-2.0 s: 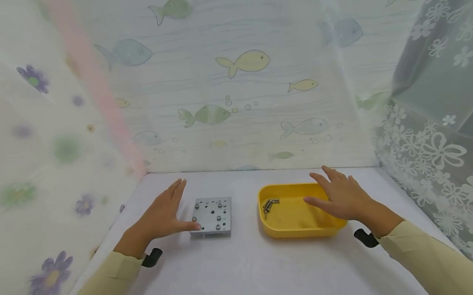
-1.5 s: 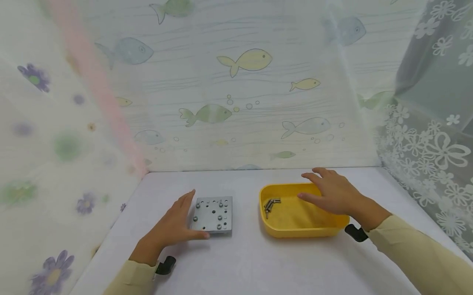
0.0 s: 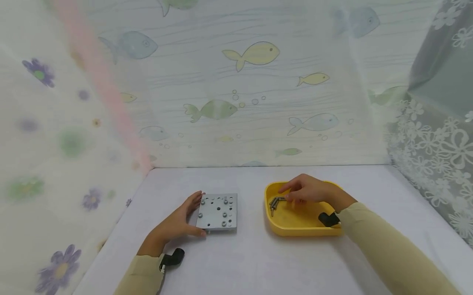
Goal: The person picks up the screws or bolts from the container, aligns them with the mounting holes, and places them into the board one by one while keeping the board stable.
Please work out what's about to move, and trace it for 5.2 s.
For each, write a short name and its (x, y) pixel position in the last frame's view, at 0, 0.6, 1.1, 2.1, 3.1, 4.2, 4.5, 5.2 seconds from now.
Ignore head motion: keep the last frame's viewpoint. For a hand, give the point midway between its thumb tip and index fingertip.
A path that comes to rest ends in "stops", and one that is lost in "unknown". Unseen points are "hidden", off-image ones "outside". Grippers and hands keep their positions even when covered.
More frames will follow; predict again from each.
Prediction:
short silver bolt: hidden hidden hidden hidden (278, 197) (269, 194) (263, 197) (247, 209)
right hand: (281, 196) (275, 204) (273, 208) (272, 210) (276, 200) (267, 196) (261, 200) (245, 211)

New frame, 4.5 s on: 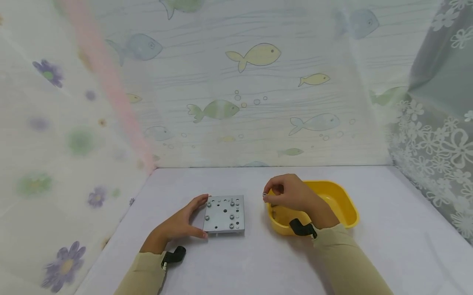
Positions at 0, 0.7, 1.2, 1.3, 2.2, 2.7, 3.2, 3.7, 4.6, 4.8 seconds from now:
short silver bolt: (265, 196) (248, 207) (238, 213) (238, 214) (236, 219) stops
right hand: (262, 198) (247, 209) (237, 215) (236, 216) (233, 221) (234, 223) (234, 223) (236, 210) (268, 194) (273, 193)

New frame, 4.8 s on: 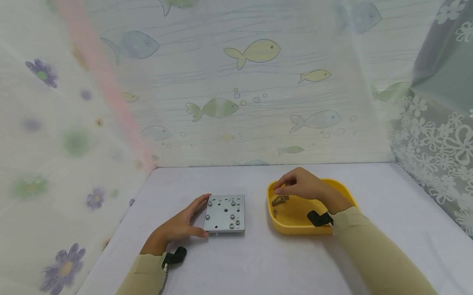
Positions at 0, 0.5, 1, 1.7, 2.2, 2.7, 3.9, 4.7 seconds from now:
long silver bolt: hidden hidden (279, 202) (279, 202) (279, 203) (280, 202) (279, 189) (261, 179)
right hand: (273, 192) (281, 199) (283, 199) (283, 200) (283, 203) (285, 201) (283, 189) (266, 179)

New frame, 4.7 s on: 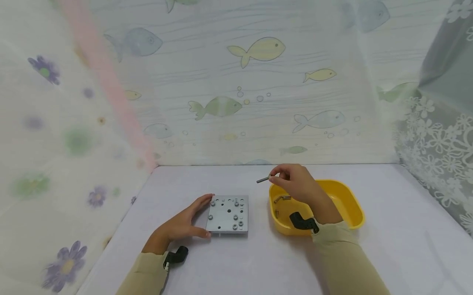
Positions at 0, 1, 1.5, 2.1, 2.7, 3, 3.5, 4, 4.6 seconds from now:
long silver bolt: (264, 179) (242, 193) (236, 202) (235, 207) (235, 209) (237, 208) (234, 209) stops
right hand: (268, 179) (246, 191) (239, 199) (235, 204) (234, 206) (236, 206) (234, 206) (232, 206) (229, 210)

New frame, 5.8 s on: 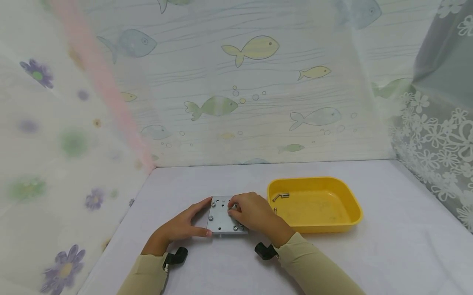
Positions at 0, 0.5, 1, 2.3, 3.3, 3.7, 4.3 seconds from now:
right hand: (226, 211) (227, 202) (242, 196) (284, 193) (288, 201) (287, 199) (280, 185)

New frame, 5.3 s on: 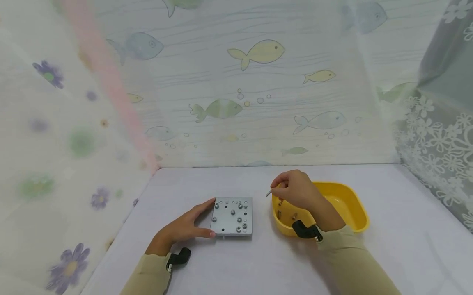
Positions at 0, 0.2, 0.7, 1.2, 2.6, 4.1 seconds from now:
thin silver screw: (269, 193) (265, 196) (256, 203) (247, 211) (224, 225) (225, 226)
right hand: (270, 191) (266, 194) (256, 202) (246, 211) (224, 224) (223, 224)

